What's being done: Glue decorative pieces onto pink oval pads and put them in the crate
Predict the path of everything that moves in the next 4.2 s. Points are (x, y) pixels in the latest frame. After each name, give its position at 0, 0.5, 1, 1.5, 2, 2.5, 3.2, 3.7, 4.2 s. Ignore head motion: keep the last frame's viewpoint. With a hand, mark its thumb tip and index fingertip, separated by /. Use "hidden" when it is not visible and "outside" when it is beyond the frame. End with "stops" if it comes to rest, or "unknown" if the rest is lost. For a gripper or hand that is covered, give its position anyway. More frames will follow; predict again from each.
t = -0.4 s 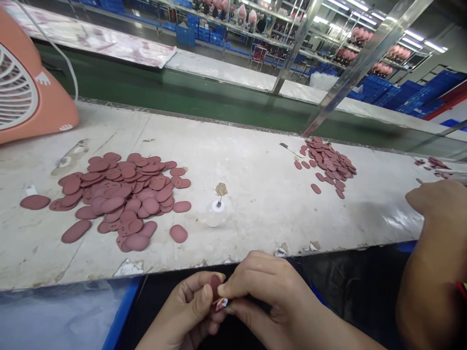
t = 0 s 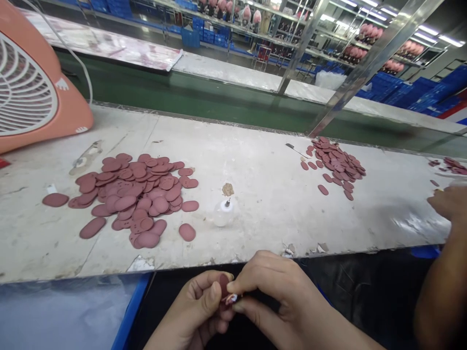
pink oval pad with small figurine: (227, 293) (218, 289) (216, 299) (200, 299) (65, 336) (63, 286) hidden hidden hidden
left hand: (225, 280)/(233, 285) (211, 274)/(222, 281) (212, 290)/(224, 284) (172, 327)/(181, 284) outside/(68, 339) (75, 281)/(72, 279) (88, 272)/(82, 271) (87, 272)/(79, 270) (105, 295)/(76, 289)
right hand: (235, 305)/(228, 301) (245, 301)/(235, 285) (239, 314)/(228, 293) (210, 305)/(194, 304) outside (230, 256)/(213, 263) (228, 256)/(210, 260) (226, 257)/(208, 263) unknown

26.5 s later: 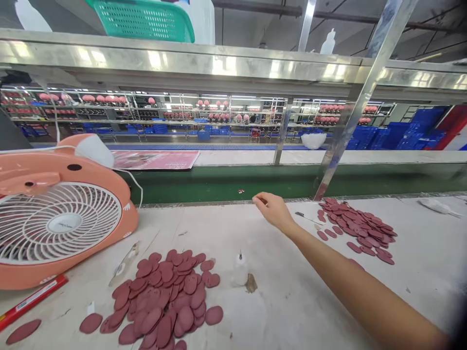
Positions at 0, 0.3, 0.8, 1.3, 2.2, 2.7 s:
small decorative figurine: (241, 192) (247, 190) (257, 189) outside outside outside
right hand: (254, 202)/(254, 201) (243, 188)/(246, 187) (254, 191)/(255, 189) outside outside outside

